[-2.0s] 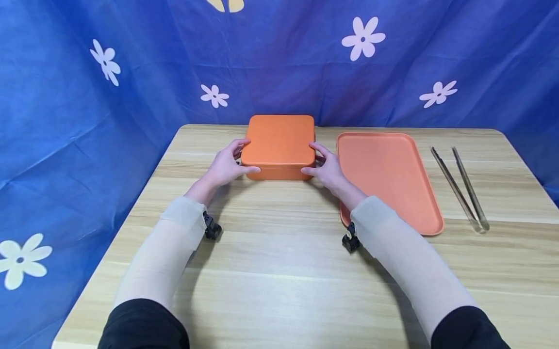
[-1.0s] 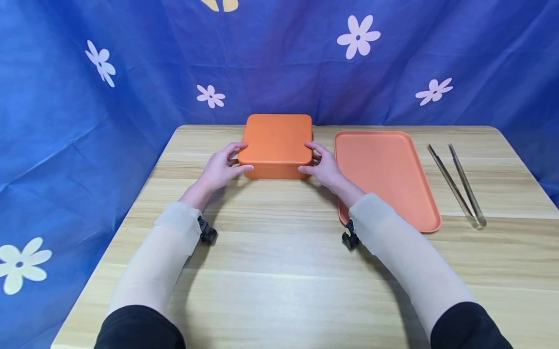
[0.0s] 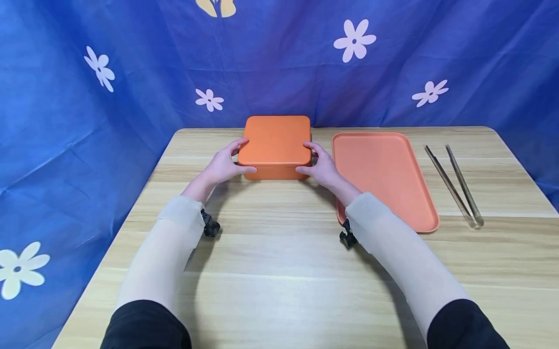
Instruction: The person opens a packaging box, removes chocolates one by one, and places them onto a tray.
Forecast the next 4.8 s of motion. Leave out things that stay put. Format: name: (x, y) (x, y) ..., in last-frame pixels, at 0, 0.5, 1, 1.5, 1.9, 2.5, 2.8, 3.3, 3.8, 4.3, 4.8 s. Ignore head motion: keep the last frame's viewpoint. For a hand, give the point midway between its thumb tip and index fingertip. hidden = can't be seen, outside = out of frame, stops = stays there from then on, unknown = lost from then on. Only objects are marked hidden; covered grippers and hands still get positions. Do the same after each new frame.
orange square box lid: (276, 140) (276, 140) (275, 140) (275, 137) (275, 131) (279, 128) (286, 132) (284, 135) (279, 137) (286, 142) (293, 154)
left hand: (237, 153) (236, 152) (236, 152) (235, 151) (233, 144) (231, 138) (235, 141) (230, 142) (223, 132) (226, 136) (229, 134)
right hand: (285, 155) (285, 155) (284, 154) (285, 150) (288, 142) (297, 136) (299, 137) (294, 152) (299, 138) (310, 138) (319, 128)

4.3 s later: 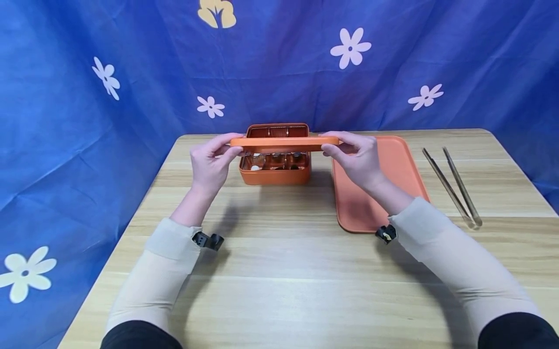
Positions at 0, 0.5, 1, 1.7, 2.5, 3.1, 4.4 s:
orange square box lid: (285, 144) (292, 156) (287, 193) (277, 220) (275, 233) stops
left hand: (227, 140) (230, 137) (232, 152) (232, 180) (236, 195) (237, 195) (236, 152)
right hand: (308, 141) (317, 131) (303, 149) (291, 178) (289, 195) (289, 191) (399, 160)

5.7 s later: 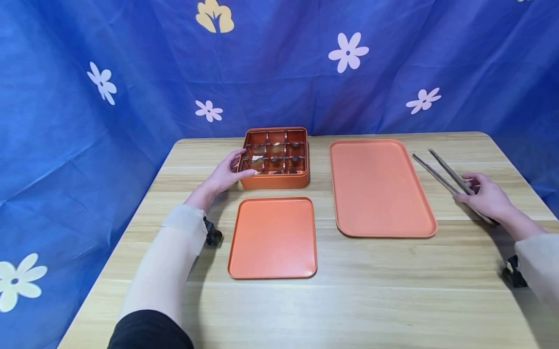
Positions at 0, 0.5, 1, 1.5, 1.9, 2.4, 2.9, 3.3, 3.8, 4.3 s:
metal tongs: (458, 186) (456, 183) (463, 164) (408, 131) (360, 122) (323, 126) (298, 122) (297, 118) (294, 116) (286, 115)
right hand: (446, 185) (448, 184) (456, 168) (401, 136) (355, 123) (313, 125) (289, 120) (285, 118) (281, 117) (272, 117)

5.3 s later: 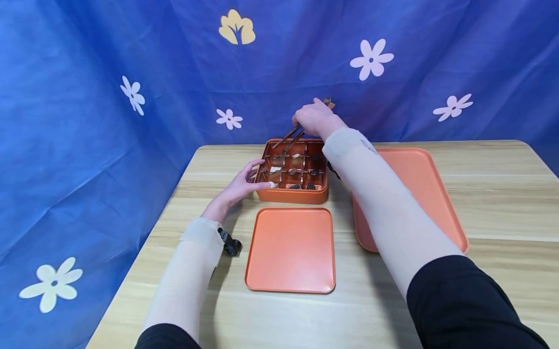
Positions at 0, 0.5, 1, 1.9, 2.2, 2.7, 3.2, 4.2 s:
metal tongs: (303, 127) (304, 127) (302, 122) (300, 127) (300, 126) (303, 122) (308, 112) (411, 119)
dark brown oval chocolate: (278, 160) (278, 160) (278, 160) (276, 160) (276, 159) (279, 151) (278, 141) (365, 148)
right hand: (287, 124) (286, 127) (284, 122) (281, 129) (281, 128) (284, 125) (290, 110) (388, 119)

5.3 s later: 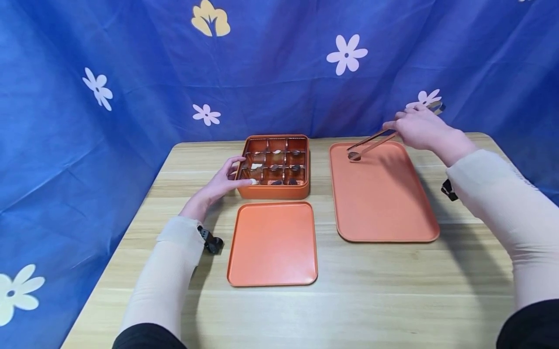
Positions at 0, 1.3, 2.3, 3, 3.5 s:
metal tongs: (394, 131) (305, 113) (297, 120) (298, 121) (303, 118)
right hand: (377, 129) (287, 110) (279, 120) (278, 123) (285, 119)

